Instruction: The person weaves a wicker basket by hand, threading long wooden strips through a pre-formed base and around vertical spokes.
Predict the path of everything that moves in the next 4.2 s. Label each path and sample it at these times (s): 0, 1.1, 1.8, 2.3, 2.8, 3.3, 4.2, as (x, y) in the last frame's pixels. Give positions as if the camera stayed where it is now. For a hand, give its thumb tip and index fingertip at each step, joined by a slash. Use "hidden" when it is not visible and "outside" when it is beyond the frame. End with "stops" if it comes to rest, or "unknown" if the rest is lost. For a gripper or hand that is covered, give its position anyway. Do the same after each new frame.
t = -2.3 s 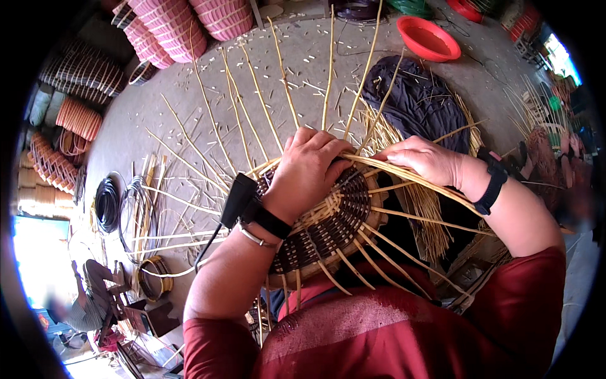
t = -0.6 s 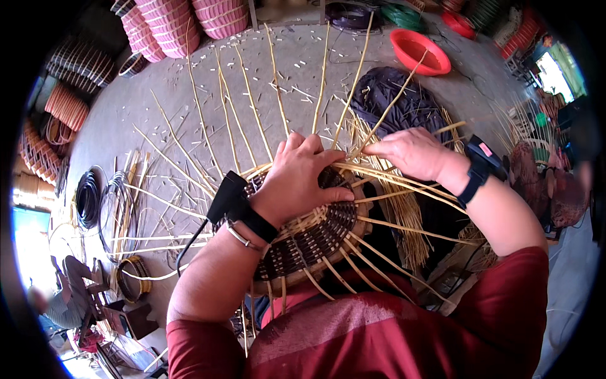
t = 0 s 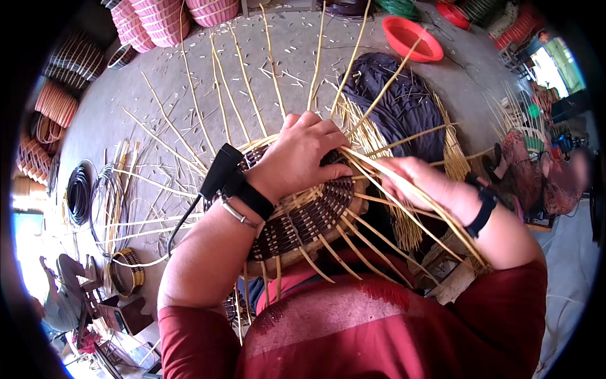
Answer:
oval wicker basket with long spokes: (298, 201) (292, 200) (297, 205) (286, 200) (275, 194) (278, 202) hidden
left hand: (356, 181)/(353, 152) (361, 191)/(354, 155) (369, 197)/(362, 164) (334, 159)/(327, 124) (361, 193)/(359, 155) (360, 200)/(335, 162) unknown
right hand: (387, 177)/(375, 179) (381, 164)/(393, 167) (402, 206)/(386, 189) (381, 216)/(366, 194) (386, 206)/(367, 185) (384, 208)/(363, 185) (562, 145)/(578, 121)

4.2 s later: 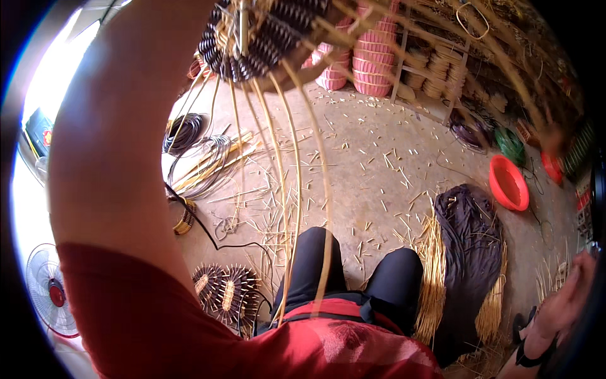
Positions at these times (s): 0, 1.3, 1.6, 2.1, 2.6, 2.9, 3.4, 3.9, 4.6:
oval wicker basket with long spokes: (251, 24) hidden (330, 147) (387, 230) (368, 256) (381, 247) (386, 258) stops
left hand: outside outside (321, 88)/(314, 97) (382, 173)/(354, 185) (367, 215)/(341, 214) (372, 218)/(342, 207) (383, 228)/(356, 211) (364, 228)/(349, 207) (356, 227)/(353, 207)
right hand: (572, 273)/(587, 250) (413, 277)/(433, 241) (411, 357)/(419, 329) (455, 378)/(451, 372) (356, 197)/(344, 189) (405, 189)/(389, 183) (377, 183)/(356, 176) (362, 184)/(360, 184) (377, 179)/(371, 182)

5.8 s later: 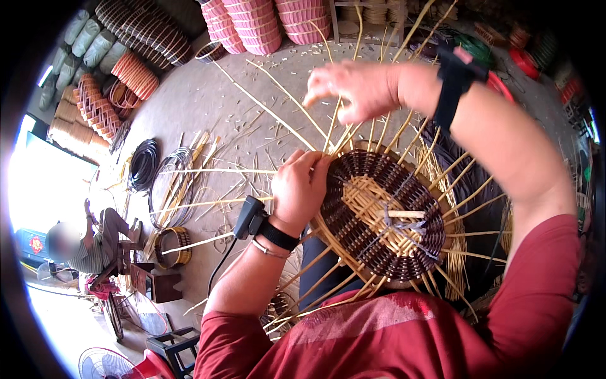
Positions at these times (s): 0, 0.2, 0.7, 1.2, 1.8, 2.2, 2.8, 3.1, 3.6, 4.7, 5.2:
oval wicker basket with long spokes: (379, 216) (378, 215) (379, 212) (374, 213) (386, 217) (375, 214) (340, 212) (323, 201) (314, 191) (319, 205) (320, 211)
left hand: (333, 169)/(330, 168) (329, 172)/(326, 171) (334, 173)/(324, 158) (347, 179)/(331, 161) (349, 177)/(346, 164) (338, 172)/(330, 159) (316, 163)/(303, 160) (309, 152)/(296, 152) (293, 152)/(281, 150) (294, 164)/(283, 163) (292, 168)/(282, 167)
right hand: (349, 119)/(320, 110) (320, 82)/(313, 84) (314, 109)/(324, 112) (319, 139)/(311, 118) (365, 110)/(362, 112) (370, 121)/(367, 128) (473, 214)/(482, 224) (504, 366)/(514, 348) outside (414, 374)/(409, 375) (478, 377)/(476, 377)

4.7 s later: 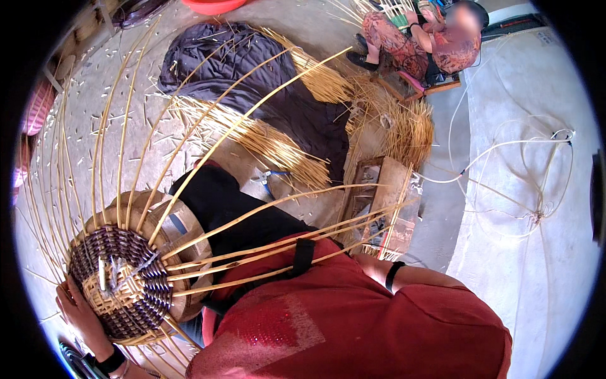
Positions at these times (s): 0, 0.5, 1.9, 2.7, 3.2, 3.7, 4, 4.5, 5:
oval wicker basket with long spokes: (118, 284) (124, 287) (122, 267) (144, 253) (135, 263) (128, 269) (130, 269) (128, 265) (131, 269)
left hand: (77, 292)/(76, 294) (79, 294)/(79, 297) (85, 255)/(77, 260) (98, 258)/(80, 262) (93, 260)/(82, 256) (91, 258)/(76, 251) (89, 253)/(81, 250) (89, 254)/(79, 248) (97, 248)/(78, 244)
right hand: (350, 268)/(349, 272) (407, 209)/(407, 210) (52, 244)/(64, 246) (66, 233)/(66, 229) (69, 235)/(62, 225) (94, 242)/(85, 227) (87, 240)/(83, 226) (69, 224)/(69, 197) (74, 209)/(64, 192)

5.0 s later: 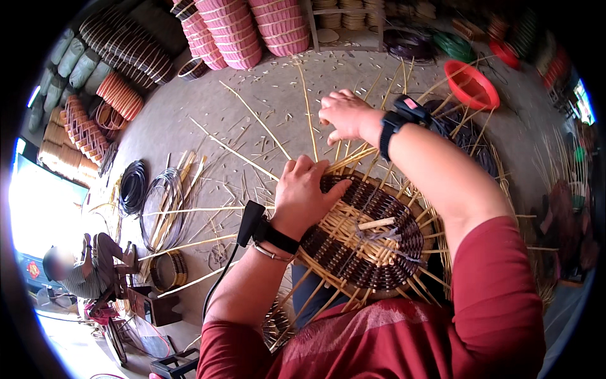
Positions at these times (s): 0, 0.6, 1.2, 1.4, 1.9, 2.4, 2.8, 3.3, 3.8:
left hand: (352, 194)/(333, 173) (348, 195)/(334, 174) (343, 196)/(338, 177) (327, 163)/(318, 157) (343, 160)/(337, 138) (350, 170)/(346, 168) (352, 164)/(346, 163) (347, 163)/(344, 165) (345, 177)/(344, 176)
right hand: (336, 150)/(339, 132) (352, 168)/(358, 158) (374, 180)/(359, 180) (368, 181)/(352, 181) (377, 182)/(364, 178) (369, 174)/(365, 171) (370, 164)/(360, 154) (371, 170)/(361, 167) (372, 174)/(366, 171)

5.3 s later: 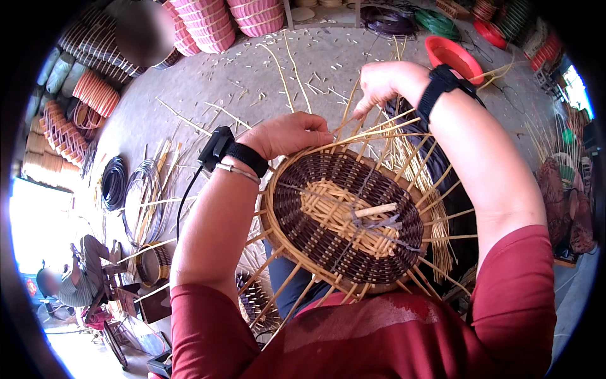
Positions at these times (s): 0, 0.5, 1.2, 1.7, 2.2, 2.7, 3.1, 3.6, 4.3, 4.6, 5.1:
left hand: (339, 147)/(329, 155) (341, 144)/(328, 147) (338, 142)/(324, 145) (343, 144)/(332, 148) (343, 147)/(340, 150) (353, 142)/(342, 152) (360, 139)/(345, 140) (349, 129)/(333, 114) (347, 137)/(339, 135) (349, 140)/(344, 134) (355, 147)/(348, 142)
right hand: (363, 130)/(385, 114) (351, 131)/(363, 118) (341, 131)/(346, 130) (349, 143)/(352, 139) (373, 141)/(367, 132) (380, 160)/(365, 156) (373, 156)/(352, 152) (368, 160)/(350, 159) (368, 160)/(379, 158) (360, 147)/(392, 150) (371, 128)/(377, 100)

